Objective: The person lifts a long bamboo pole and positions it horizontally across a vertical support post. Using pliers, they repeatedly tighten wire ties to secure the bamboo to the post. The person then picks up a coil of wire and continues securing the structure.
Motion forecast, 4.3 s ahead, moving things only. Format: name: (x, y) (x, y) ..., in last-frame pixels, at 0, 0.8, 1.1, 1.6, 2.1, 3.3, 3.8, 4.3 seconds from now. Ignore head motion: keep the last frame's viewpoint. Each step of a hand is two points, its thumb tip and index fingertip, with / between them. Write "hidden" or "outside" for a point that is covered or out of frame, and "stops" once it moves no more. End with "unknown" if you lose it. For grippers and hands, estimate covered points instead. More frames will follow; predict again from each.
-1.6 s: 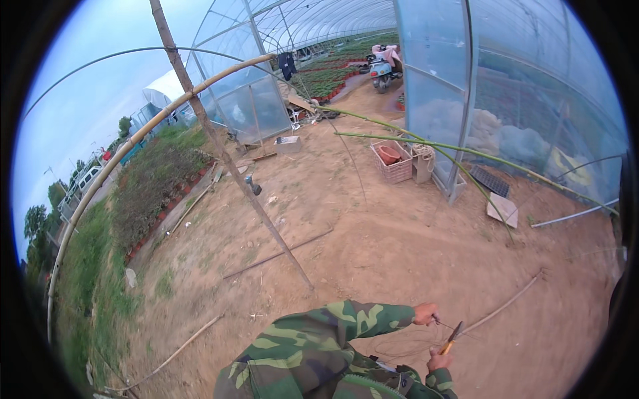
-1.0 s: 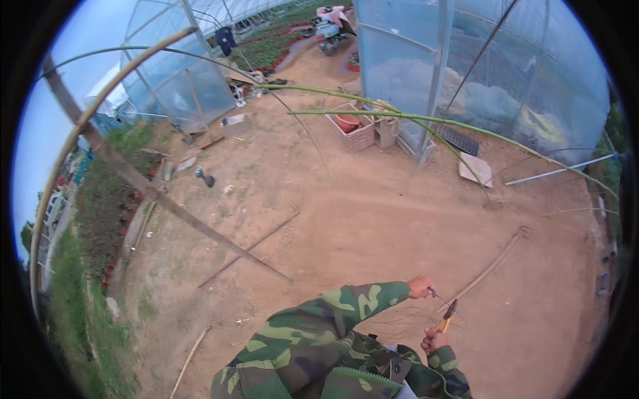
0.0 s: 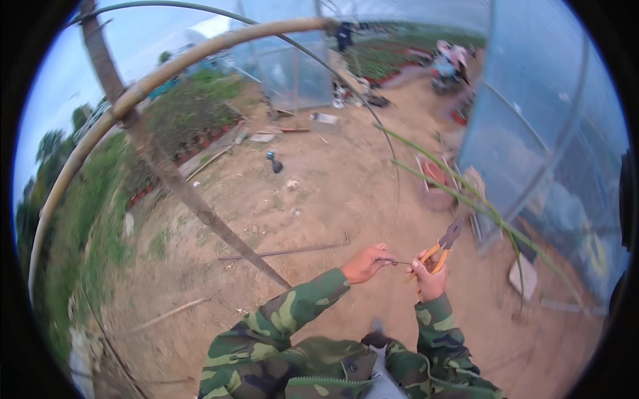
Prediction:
orange-handled pliers: (443, 245) outside outside outside (333, 27) (334, 58) (324, 65) (318, 80)
short piece of tie wire: (398, 262) (291, 16) (285, 24) (279, 26) (284, 26) (288, 37) (272, 44) (263, 52)
left hand: (389, 266)/(394, 266) (269, 52)/(239, 32) (282, 46)/(270, 53) (269, 32)/(274, 62) (274, 43)/(276, 49) (276, 48)/(258, 26) (272, 60)/(248, 38) (262, 66)/(244, 41)
right hand: (416, 264)/(422, 257) outside outside (297, 11)/(301, 5) (296, 32)/(304, 19) (339, 79)/(332, 98) (338, 85)/(336, 104) (325, 97)/(346, 119)

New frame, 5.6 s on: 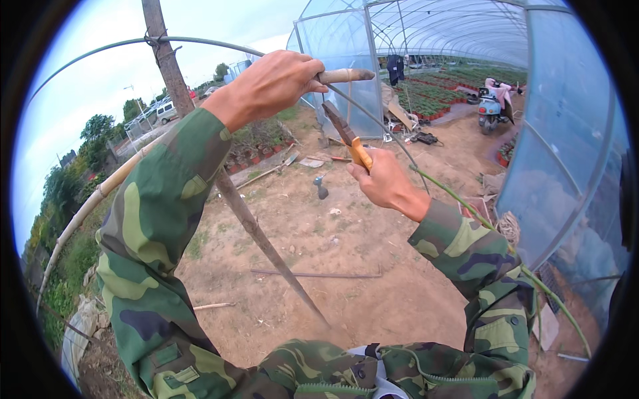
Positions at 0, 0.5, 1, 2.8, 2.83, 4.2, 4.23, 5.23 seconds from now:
orange-handled pliers: (352, 141) (356, 131) (374, 102) (370, 93) (369, 91) (346, 102) (342, 103) (369, 94)
short piece of tie wire: (321, 88) (330, 76) (337, 74) (336, 75) (335, 74) (315, 75) (311, 74) (329, 70)
left hand: (319, 89)/(314, 75) (323, 79)/(319, 65) (317, 75)/(317, 69) (317, 72)/(314, 73) (317, 72)/(314, 72) (304, 85)/(306, 78) (305, 84)/(307, 77) (386, 86)/(382, 105)
right hand: (351, 166)/(361, 171) (358, 156)/(367, 156) (396, 130)/(397, 129) (406, 119)/(419, 121) (405, 119)/(418, 122) (390, 138)/(373, 143) (390, 138)/(372, 144) (404, 154)/(411, 118)

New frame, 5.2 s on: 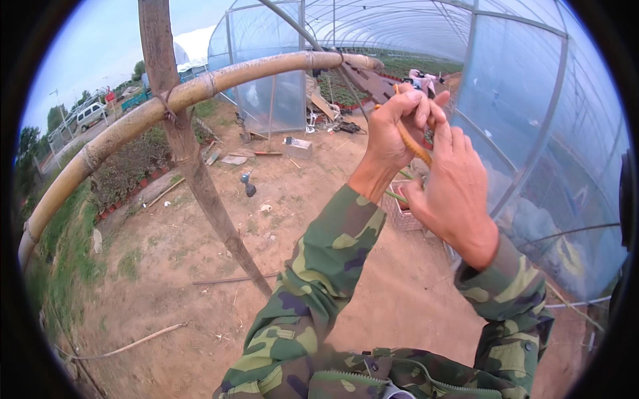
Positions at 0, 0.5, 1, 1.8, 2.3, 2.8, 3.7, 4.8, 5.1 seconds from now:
orange-handled pliers: (389, 97) (389, 94) (397, 96) (367, 112) (381, 99) (369, 100) (344, 127) (367, 138) (378, 127)
short piece of tie wire: (341, 60) (347, 65) (364, 72) (385, 65) (356, 65) (292, 74) (348, 92) (340, 100) (324, 109)
left hand: (413, 92)/(405, 112) (411, 83)/(420, 105) (405, 88)/(408, 115) (386, 111)/(383, 126) (400, 86)/(397, 106) (379, 114)/(392, 114) (372, 127)/(365, 141) (305, 98)/(321, 102) (332, 95)/(350, 106)
right hand: (423, 167)/(434, 130) (416, 141)/(422, 128) (417, 171)/(422, 155) (379, 183)/(377, 176) (408, 151)/(419, 135) (415, 153)/(425, 139) (346, 211)/(349, 191) (389, 192)/(384, 163) (401, 181)/(411, 145)

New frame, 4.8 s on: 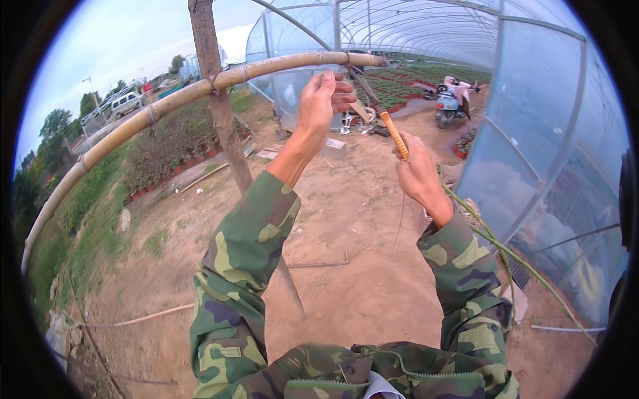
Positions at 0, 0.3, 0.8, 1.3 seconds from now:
orange-handled pliers: (382, 113) (391, 101) (398, 98) (371, 101)
short piece of tie wire: (348, 61) (335, 62) stops
left hand: (328, 74)/(342, 80) (349, 72)/(366, 82) (372, 85)/(376, 87) (364, 87)/(355, 93)
right hand: (402, 161)/(397, 135) (412, 150)/(420, 117) (418, 139)/(424, 113) (369, 135)/(379, 138)

